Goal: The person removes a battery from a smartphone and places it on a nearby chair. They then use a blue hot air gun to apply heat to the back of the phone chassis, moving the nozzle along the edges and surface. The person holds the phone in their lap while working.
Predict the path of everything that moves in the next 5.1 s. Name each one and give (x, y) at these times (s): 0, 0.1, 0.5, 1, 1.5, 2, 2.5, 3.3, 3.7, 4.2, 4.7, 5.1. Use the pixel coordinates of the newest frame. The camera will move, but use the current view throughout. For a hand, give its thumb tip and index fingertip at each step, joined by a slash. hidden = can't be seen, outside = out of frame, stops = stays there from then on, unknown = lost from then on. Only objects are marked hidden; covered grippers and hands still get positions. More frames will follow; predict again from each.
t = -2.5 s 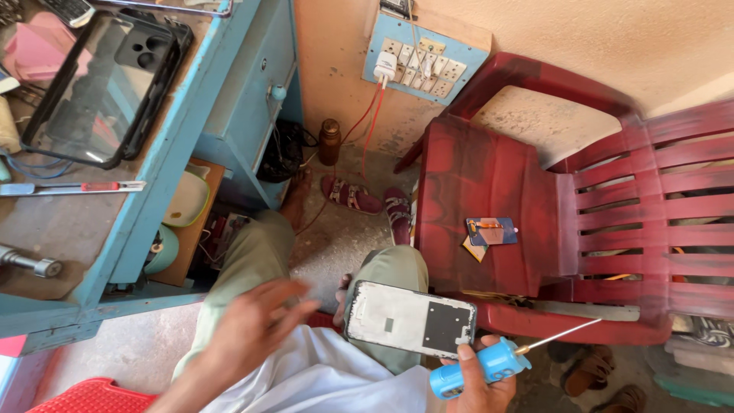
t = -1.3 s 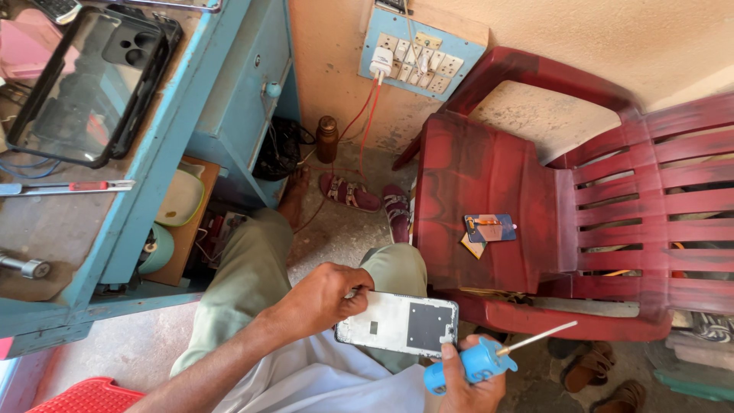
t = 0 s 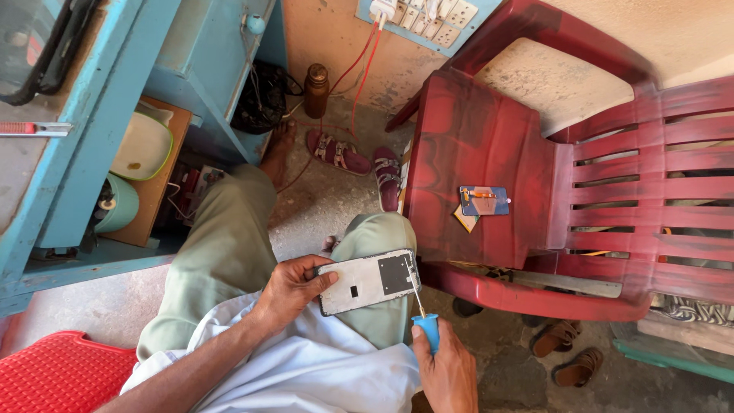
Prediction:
smartphone chassis: (367, 282) (367, 282) (367, 282) (373, 287) (380, 293) stops
blue handheld tool with metal tip: (425, 328) (427, 327) (427, 326) (426, 326) (410, 338) (439, 349) (444, 333) stops
left hand: (334, 277)/(339, 271) (334, 277)/(339, 271) (334, 277)/(338, 272) (339, 282)/(342, 275) (358, 285)/(369, 268) (311, 246)/(309, 244) (344, 289)/(344, 279) (345, 294)/(348, 288) stops
right hand: (418, 329)/(432, 319) (418, 327)/(433, 319) (420, 327)/(432, 319) (418, 326)/(427, 322) (405, 345)/(412, 319) (433, 358)/(431, 329) (435, 336)/(447, 323) (432, 331)/(446, 320) stops

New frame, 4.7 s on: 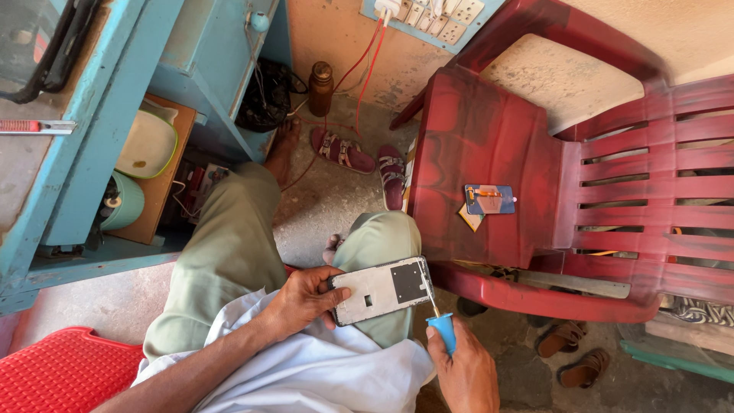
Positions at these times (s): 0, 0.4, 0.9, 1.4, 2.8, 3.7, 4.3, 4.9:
blue handheld tool with metal tip: (443, 328) (443, 328) (442, 328) (444, 329) (442, 329) (438, 327) (437, 327) (417, 334)
right hand: (431, 330)/(444, 319) (432, 330)/(447, 317) (431, 330)/(445, 318) (433, 329)/(447, 317) (432, 329)/(445, 317) (427, 329)/(443, 317) (426, 330)/(440, 318) (405, 337)/(427, 318)

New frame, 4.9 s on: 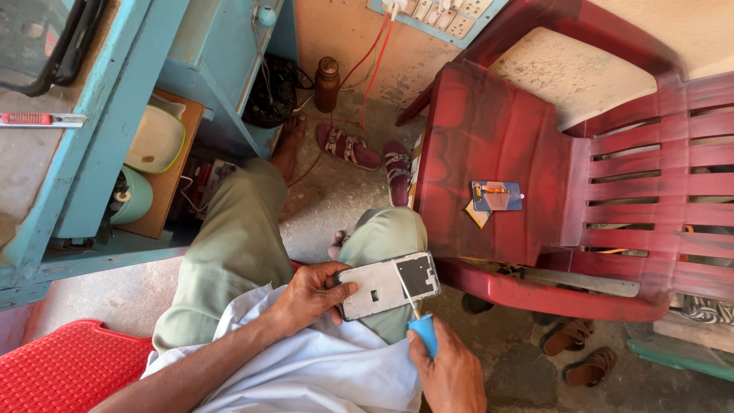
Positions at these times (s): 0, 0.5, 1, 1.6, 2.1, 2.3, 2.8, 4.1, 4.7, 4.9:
blue handheld tool with metal tip: (423, 330) (397, 339) stops
left hand: (353, 288)/(357, 281) (355, 290)/(360, 280) (356, 303)/(352, 256) (354, 307)/(356, 259) (354, 308)/(367, 287) stops
right hand: (411, 334)/(433, 315) (385, 344)/(405, 314) (380, 349)/(399, 316) (386, 350)/(405, 319) (380, 349)/(399, 317) (379, 349)/(398, 317) (379, 348)/(399, 319) (383, 348)/(404, 316) stops

